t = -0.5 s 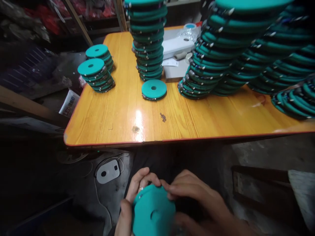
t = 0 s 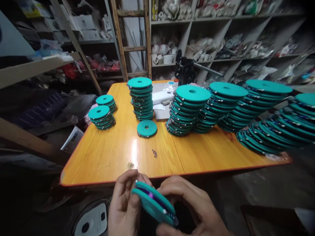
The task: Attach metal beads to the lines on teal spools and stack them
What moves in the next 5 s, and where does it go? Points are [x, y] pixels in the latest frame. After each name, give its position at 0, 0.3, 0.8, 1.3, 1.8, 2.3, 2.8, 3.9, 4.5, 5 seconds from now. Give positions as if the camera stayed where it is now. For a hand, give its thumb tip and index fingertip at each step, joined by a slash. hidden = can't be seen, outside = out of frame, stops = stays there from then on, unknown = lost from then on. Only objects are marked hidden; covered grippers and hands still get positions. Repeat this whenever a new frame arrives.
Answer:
teal spool: [155, 204] [136, 187] [133, 140] [137, 145] [142, 142] [146, 125] stops
teal spool: [98, 112] [98, 112] [98, 112] [98, 112] [98, 112] [98, 112] [98, 112] [149, 137] [188, 155] [187, 154]
left hand: [134, 192]/[134, 175] [126, 162]/[123, 150] [111, 138]/[122, 128] [112, 147]/[132, 136] [120, 144]/[131, 132] [108, 138]/[110, 133] [106, 139]/[109, 133] [136, 159]/[139, 163] [163, 172]/[165, 176] [156, 157]/[154, 157]
right hand: [158, 235]/[156, 202] [139, 222]/[132, 171] [134, 152]/[123, 135] [137, 141]/[138, 129] [140, 154]/[138, 137] [146, 128]/[145, 125] [150, 134]/[145, 132] [154, 156]/[140, 145] [176, 171]/[167, 166] [172, 167]/[168, 169]

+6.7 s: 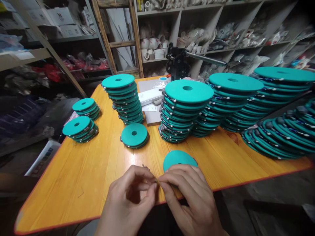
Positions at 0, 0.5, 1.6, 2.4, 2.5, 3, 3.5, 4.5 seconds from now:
teal spool: [180, 167] [179, 167] [180, 169] [181, 170] [181, 170] [181, 170] [181, 170] [186, 176]
small metal bead: [157, 180] [158, 182] [157, 187] [177, 187] [175, 186] [176, 186] [176, 186] [185, 211]
left hand: [156, 184]/[154, 184] [155, 186]/[154, 186] [151, 185]/[145, 186] [171, 186]/[176, 191] [170, 187]/[176, 190] [171, 186]/[176, 189] [170, 188]/[176, 190] [168, 207]/[179, 214]
right hand: [166, 181]/[162, 186] [167, 182]/[162, 187] [169, 189]/[161, 188] [189, 189]/[183, 194] [189, 189]/[183, 194] [188, 189]/[183, 195] [186, 190]/[181, 193] [195, 195]/[199, 162]

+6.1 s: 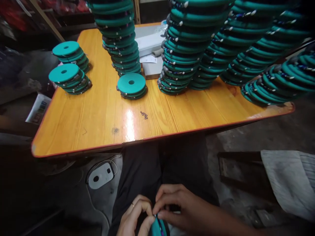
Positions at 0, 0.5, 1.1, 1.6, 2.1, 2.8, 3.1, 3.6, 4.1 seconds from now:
teal spool: [159, 227] [160, 235] outside outside outside outside outside [151, 210] [124, 153]
left hand: [151, 214]/[150, 222] [152, 222]/[151, 229] [151, 222]/[148, 230] [149, 223]/[148, 230] [150, 224]/[148, 233] outside outside outside/[137, 189] [133, 179]/[79, 138]
right hand: [161, 215]/[153, 217] [162, 221]/[155, 226] [160, 224]/[156, 227] [158, 222]/[154, 225] [157, 231]/[156, 230] outside/[153, 232] outside outside/[148, 190] unknown

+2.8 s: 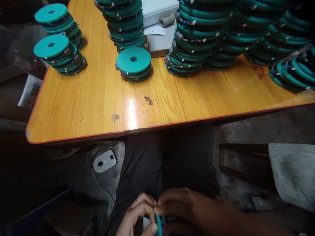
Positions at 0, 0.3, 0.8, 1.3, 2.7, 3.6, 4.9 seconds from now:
teal spool: [160, 224] [159, 224] [154, 200] [129, 141] [128, 44] stops
teal spool: [51, 46] [51, 46] [51, 46] [51, 46] [67, 55] [195, 95] [197, 91]
left hand: [157, 225]/[152, 228] [158, 225]/[154, 225] [156, 229]/[140, 179] unknown
right hand: outside/[155, 218] outside/[157, 225] [168, 231]/[152, 181] unknown

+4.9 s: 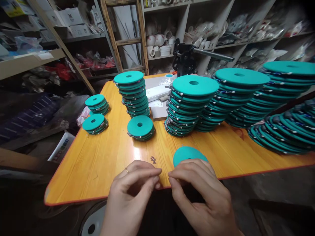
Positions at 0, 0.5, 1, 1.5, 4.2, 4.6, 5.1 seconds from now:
small metal bead: hidden [165, 175] [164, 176] [164, 178] [184, 173] [182, 173] [180, 172]
left hand: [155, 178]/[163, 176] [164, 176]/[158, 174] [162, 175]/[151, 178] [162, 176]/[151, 180] [182, 177]/[185, 177] [180, 175]/[181, 178] [181, 173]/[179, 178]
right hand: [176, 176]/[172, 182] [175, 172]/[172, 178] [175, 172]/[171, 178] [174, 171]/[171, 177] [186, 172]/[187, 176] [192, 173]/[191, 179] [194, 177]/[191, 177]

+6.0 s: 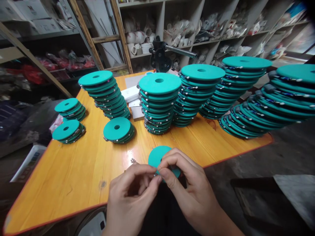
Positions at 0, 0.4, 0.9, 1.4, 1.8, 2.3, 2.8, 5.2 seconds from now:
teal spool: [163, 162] [163, 162] [163, 162] [163, 162] [163, 162] [163, 162] [163, 162] outside
left hand: [156, 176]/[155, 176] [154, 178]/[160, 176] [154, 178]/[162, 176] [154, 178]/[161, 176] [155, 178]/[161, 179] [153, 176]/[157, 174] [151, 180]/[159, 183] unknown
right hand: [163, 168]/[163, 177] [165, 170]/[163, 176] [164, 177]/[165, 182] [164, 177]/[164, 183] [167, 176]/[164, 181] [169, 173]/[160, 177] [166, 176]/[160, 177] outside

